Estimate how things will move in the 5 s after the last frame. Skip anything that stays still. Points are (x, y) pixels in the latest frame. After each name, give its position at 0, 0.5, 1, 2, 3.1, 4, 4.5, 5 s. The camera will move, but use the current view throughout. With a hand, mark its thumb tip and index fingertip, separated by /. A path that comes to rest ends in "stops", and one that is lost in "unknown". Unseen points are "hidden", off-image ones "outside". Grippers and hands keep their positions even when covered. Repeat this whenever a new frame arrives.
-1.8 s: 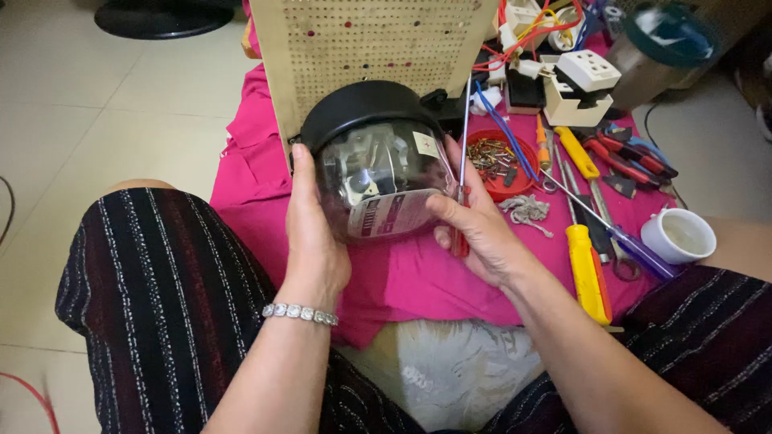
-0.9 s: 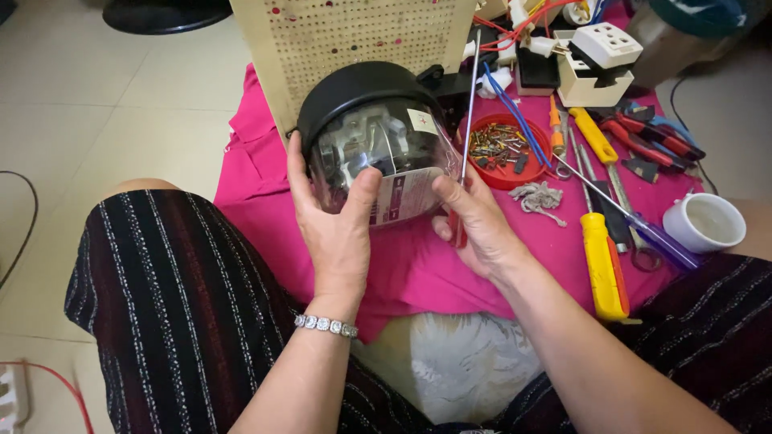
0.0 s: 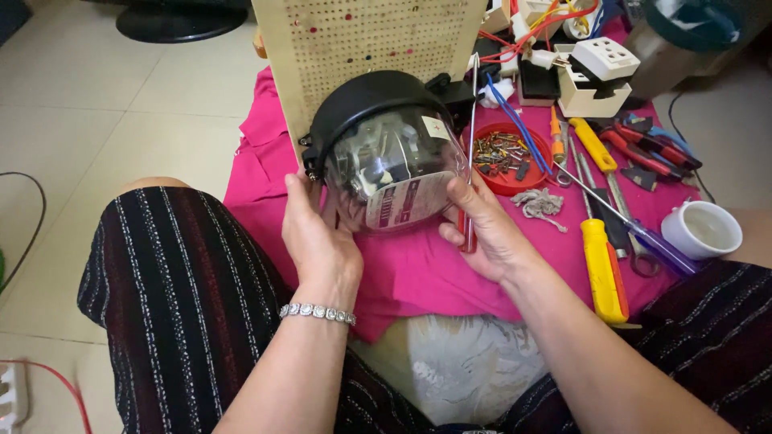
glass-domed electric meter on perforated cream board: (382, 130) (388, 129) (388, 124) (390, 126) (387, 127) (375, 124) (355, 125) (354, 125)
long screwdriver with clear red handle: (470, 162) (474, 164) (475, 164) (475, 164) (471, 169) (468, 166) (451, 159) (496, 175)
left hand: (289, 172)/(303, 163) (298, 163)/(307, 143) (303, 147)/(318, 125) (317, 152)/(317, 155) (313, 145)/(312, 142) (330, 130)/(296, 137) (311, 131)/(278, 145) (299, 124)/(281, 150)
right hand: (448, 175)/(445, 160) (455, 176)/(454, 163) (454, 176)/(452, 161) (455, 179)/(449, 162) (453, 178)/(449, 162) (443, 171)/(441, 162) (429, 170)/(427, 157) (490, 209)/(490, 183)

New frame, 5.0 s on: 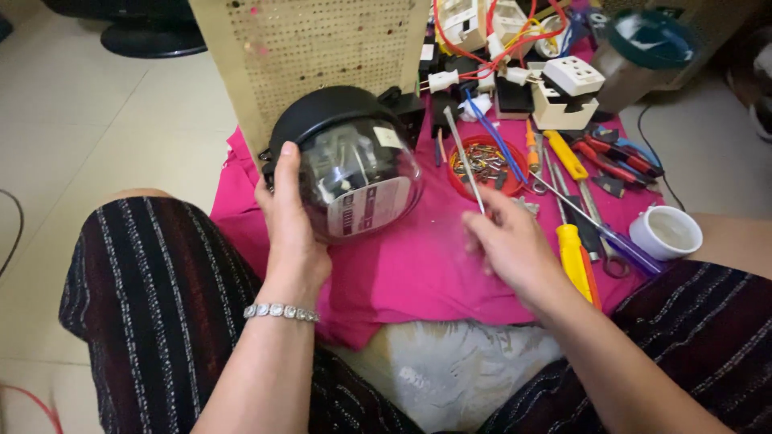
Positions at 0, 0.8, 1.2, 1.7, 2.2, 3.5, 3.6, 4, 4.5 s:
long screwdriver with clear red handle: (473, 187) (465, 235) (466, 236) (471, 236) (468, 239) (500, 157) (495, 154) (476, 157) (476, 157)
left hand: (285, 142)/(267, 166) (282, 153)/(286, 157) (280, 152)/(290, 158) (289, 141)/(274, 160) (291, 142)/(275, 162) (290, 142)/(270, 166) (288, 140)/(269, 165) (288, 135)/(270, 160) (286, 142)/(264, 146)
right hand: (468, 219)/(468, 194) (474, 275)/(472, 238) (472, 272)/(474, 233) (485, 255)/(467, 230) (487, 246)/(449, 230) (501, 186)/(499, 159) (502, 184)/(504, 155) (413, 123)/(418, 139) (409, 127)/(428, 130)

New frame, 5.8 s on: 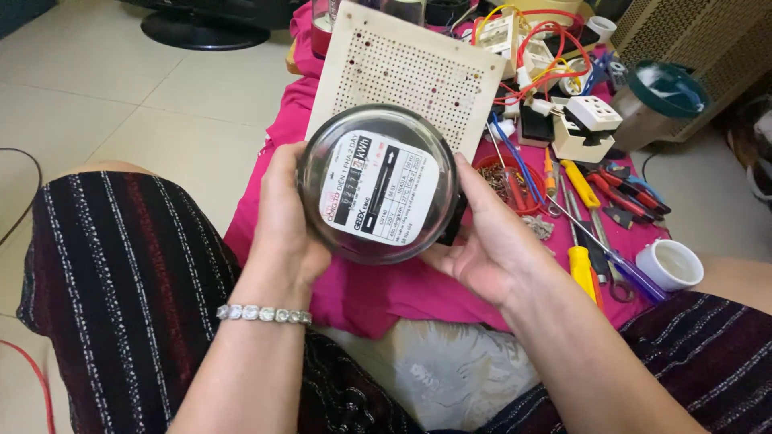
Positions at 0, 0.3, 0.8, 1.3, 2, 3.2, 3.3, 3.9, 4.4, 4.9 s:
left hand: (303, 135)/(326, 147) (291, 136)/(345, 149) (302, 135)/(327, 176) (303, 137)/(313, 168) (300, 197)/(294, 193) (297, 175)/(300, 187) (289, 173)/(299, 182) (304, 160)/(305, 187) (301, 158)/(307, 185) (299, 167)/(298, 165)
right hand: (454, 146)/(436, 179) (461, 160)/(425, 165) (444, 180)/(415, 192) (445, 201)/(442, 208) (457, 207)/(451, 206) (448, 211)/(452, 202) (448, 210)/(452, 203) (453, 202)/(449, 203) (430, 185)/(440, 199) (431, 183)/(441, 197)

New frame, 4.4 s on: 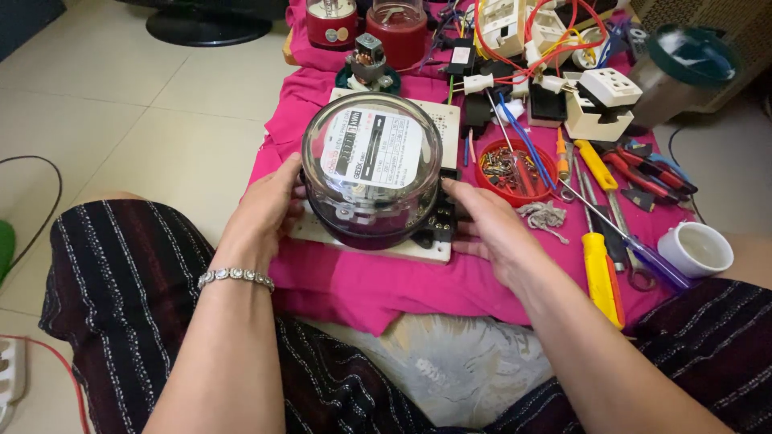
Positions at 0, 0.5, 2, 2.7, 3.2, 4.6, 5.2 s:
left hand: (302, 154)/(311, 181) (300, 164)/(300, 161) (300, 145)/(314, 157) (265, 131)/(298, 132) (262, 160)/(302, 174) (295, 187)/(297, 187) (298, 189)/(299, 188)
right hand: (436, 177)/(449, 189) (436, 174)/(449, 187) (478, 171)/(480, 176) (476, 180)/(465, 173) (456, 171)/(455, 181) (447, 177)/(456, 185) (450, 176)/(451, 185)

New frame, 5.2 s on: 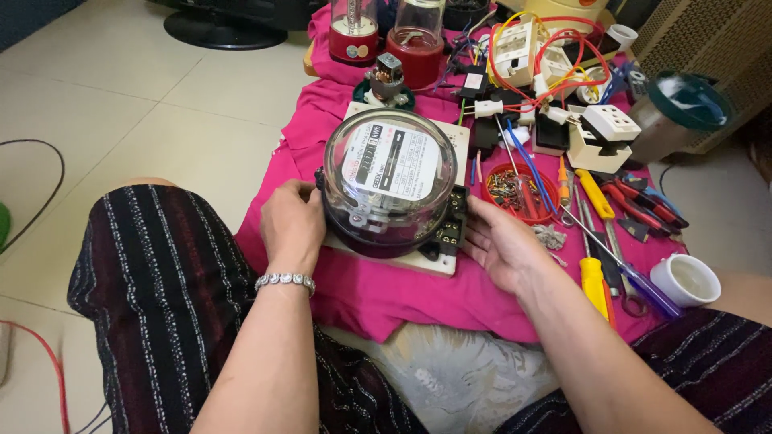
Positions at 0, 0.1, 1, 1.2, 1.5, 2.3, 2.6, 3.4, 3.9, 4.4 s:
glass-domed electric meter on perforated cream board: (393, 184) (393, 184) (387, 176) (406, 174) (452, 135) (391, 167) (395, 190) (351, 193) (360, 183) (360, 181)
left hand: (314, 194)/(315, 193) (312, 196)/(314, 200) (312, 200)/(318, 207) (325, 200)/(327, 200) (345, 167)/(353, 176) (291, 160)/(340, 166) (301, 159)/(345, 168) (269, 138)/(303, 161) (275, 133)/(294, 159) (274, 135)/(290, 163)
right hand: (464, 193)/(461, 202) (465, 184)/(457, 201) (455, 185)/(456, 188) (478, 179)/(472, 187) (517, 167)/(505, 174) (599, 153)/(560, 169) (538, 180)/(519, 193) (464, 223)/(467, 220) (461, 223)/(467, 223) (461, 223)/(473, 224)

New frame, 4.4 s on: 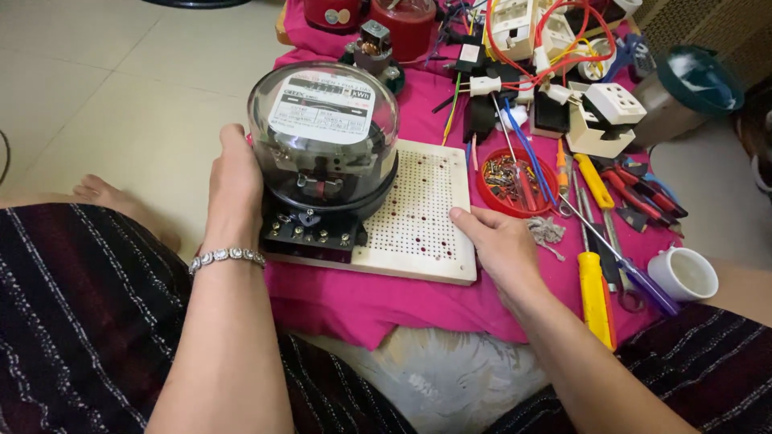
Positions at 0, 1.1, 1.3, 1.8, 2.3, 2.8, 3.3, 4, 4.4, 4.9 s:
small motor on round green base: (373, 53) (373, 53) (373, 53) (373, 53) (373, 53) (373, 53) (373, 53) (373, 53) (373, 53) (359, 45)
left hand: (236, 119)/(260, 149) (230, 130)/(255, 164) (228, 129)/(255, 168) (228, 131)/(257, 170) (223, 134)/(253, 171) (230, 131)/(260, 165) (228, 136)/(260, 168) (225, 150)/(230, 144) (231, 119)/(230, 123) (248, 119)/(251, 123)
right hand: (455, 215)/(467, 214) (457, 232)/(465, 208) (461, 229)/(463, 219) (458, 226)/(463, 208) (456, 229)/(459, 215) (459, 230)/(461, 217) (462, 227)/(462, 216) (482, 206)/(481, 207) (444, 127)/(441, 120) (386, 87)/(401, 95)

